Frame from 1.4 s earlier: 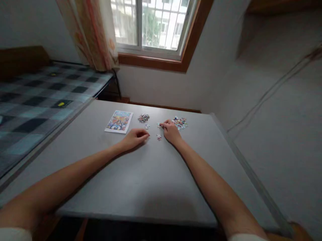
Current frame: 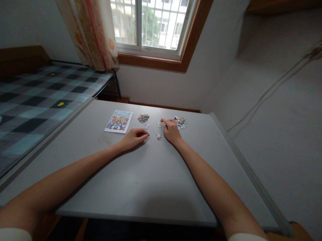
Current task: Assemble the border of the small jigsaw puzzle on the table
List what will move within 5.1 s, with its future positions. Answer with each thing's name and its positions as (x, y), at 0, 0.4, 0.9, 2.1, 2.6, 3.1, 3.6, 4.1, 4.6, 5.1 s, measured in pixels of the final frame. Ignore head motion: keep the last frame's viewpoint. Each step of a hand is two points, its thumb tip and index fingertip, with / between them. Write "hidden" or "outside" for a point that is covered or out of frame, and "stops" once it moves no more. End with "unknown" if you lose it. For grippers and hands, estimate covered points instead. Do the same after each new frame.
small purple and white jigsaw piece: hidden hidden hidden hidden (140, 125) (140, 128) (141, 129) (143, 132) (145, 132) (146, 132)
left hand: (149, 136)/(149, 138) (149, 136)/(149, 138) (148, 135)/(149, 137) (142, 133)/(144, 127) (142, 132)/(142, 131) (140, 131)/(138, 126) (140, 130)/(138, 130) (141, 133)/(140, 132) (143, 133)/(144, 133) (144, 134)/(145, 134)
right hand: (166, 126)/(159, 119) (164, 126)/(158, 124) (165, 125)/(159, 121) (163, 126)/(157, 123) (163, 126)/(158, 123) (163, 126)/(157, 123) (163, 126)/(157, 124) (163, 126)/(157, 123) (154, 128)/(151, 127) (148, 134)/(146, 135)

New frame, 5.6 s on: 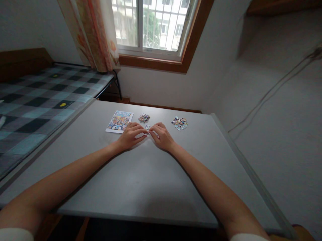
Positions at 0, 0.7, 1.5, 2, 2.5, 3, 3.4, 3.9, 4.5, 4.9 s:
right hand: (150, 132)/(148, 133) (150, 132)/(145, 130) (148, 134)/(146, 132) (146, 137)/(146, 135) (146, 136)/(147, 135) (151, 134)/(151, 135) (162, 126)/(160, 125) stops

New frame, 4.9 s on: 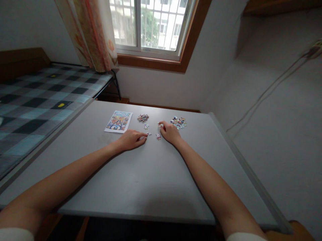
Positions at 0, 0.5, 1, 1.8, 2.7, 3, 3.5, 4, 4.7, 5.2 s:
small purple and white jigsaw piece: (149, 135) (149, 135) (148, 134) (149, 133) (156, 130) stops
right hand: (162, 127)/(159, 125) (159, 127)/(157, 126) (149, 134)/(150, 134) (151, 133)/(151, 133) (165, 123)/(162, 124) (161, 126)/(160, 127) (158, 129)/(159, 131) stops

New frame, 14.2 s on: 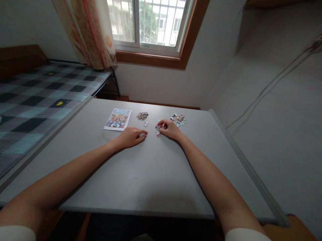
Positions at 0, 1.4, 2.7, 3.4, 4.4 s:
right hand: (161, 129)/(158, 127) (160, 129)/(157, 127) (160, 129)/(157, 126) (164, 123)/(161, 125) (164, 126)/(157, 129)

